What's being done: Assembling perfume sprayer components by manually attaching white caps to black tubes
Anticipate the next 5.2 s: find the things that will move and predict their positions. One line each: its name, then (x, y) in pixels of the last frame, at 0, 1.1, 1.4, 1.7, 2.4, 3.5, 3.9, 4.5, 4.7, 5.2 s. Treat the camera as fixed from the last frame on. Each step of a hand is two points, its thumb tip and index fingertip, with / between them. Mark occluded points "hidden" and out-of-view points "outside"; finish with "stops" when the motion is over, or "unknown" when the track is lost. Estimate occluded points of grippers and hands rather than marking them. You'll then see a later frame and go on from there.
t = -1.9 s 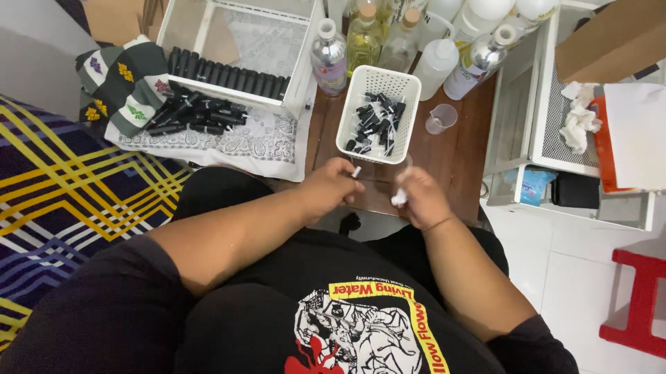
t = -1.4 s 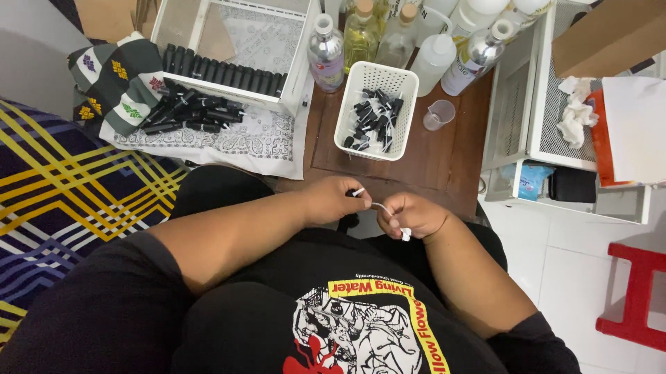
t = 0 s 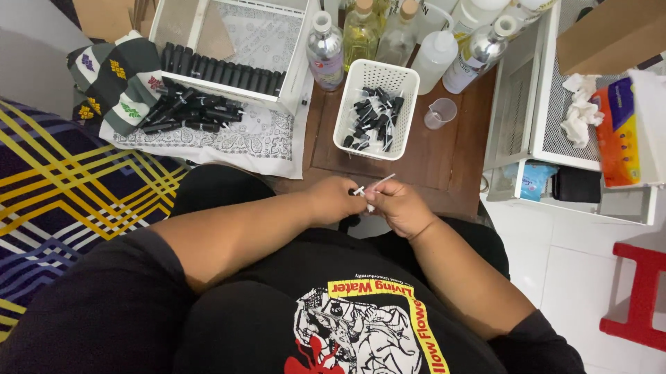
black sprayer head with white stem: (356, 191) (352, 190) (353, 187) (348, 171) (354, 175) (349, 179) (350, 180) (350, 179) (356, 182) hidden
crumpled white tissue: (370, 207) (372, 209) (387, 190) (407, 171) (392, 171) (395, 177) (374, 197) (376, 191) (373, 202) (369, 217)
thin clear dip tube: (383, 181) (393, 184) (374, 190) (349, 159) (369, 176) hidden hidden hidden hidden hidden
left hand: (368, 202)/(358, 209) (364, 197)/(359, 202) (364, 194)/(361, 199) (355, 177)/(355, 186) (360, 181)/(360, 171) (352, 178)/(350, 171) (352, 177)/(349, 172) (351, 176)/(349, 171) (359, 185)/(356, 176) (364, 193)/(356, 207)
right hand: (363, 194)/(363, 191) (364, 194)/(363, 190) (385, 178)/(385, 178) (411, 158)/(408, 158) (394, 159)/(398, 146) (392, 161)/(397, 165) (366, 182)/(365, 179) (373, 176)/(377, 157) (366, 184)/(361, 184) (349, 201)/(349, 205)

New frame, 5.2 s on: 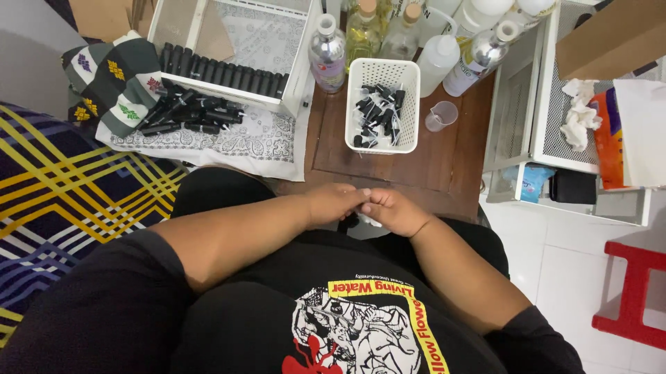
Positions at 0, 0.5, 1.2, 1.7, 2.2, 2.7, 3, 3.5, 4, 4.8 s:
black sprayer head with white stem: hidden hidden (342, 182) (343, 185) (324, 175) (332, 187) stops
crumpled white tissue: (371, 219) (373, 201) (372, 205) (360, 211) (358, 203) (369, 194) (371, 198) (369, 205) (365, 207) (356, 206)
small clear cap: hidden hidden hidden (361, 189) (342, 185) (352, 197) (353, 202) (353, 205) (351, 204) (346, 206)
left hand: (366, 195)/(358, 209) (363, 186)/(355, 200) (340, 172)/(354, 183) (361, 194)/(358, 186) (341, 178)/(345, 187) (349, 195)/(349, 196) (353, 202)/(350, 198) (350, 203)/(347, 200) (349, 196)/(348, 203) (347, 193)/(343, 206)
right hand: (351, 203)/(351, 207) (353, 203)/(357, 205) (379, 189)/(366, 184) (364, 195)/(356, 175) (351, 213)/(350, 178) (365, 201)/(367, 188) (361, 205)/(368, 181) (360, 209)/(359, 192) (362, 215)/(356, 195) (356, 212)/(351, 198)

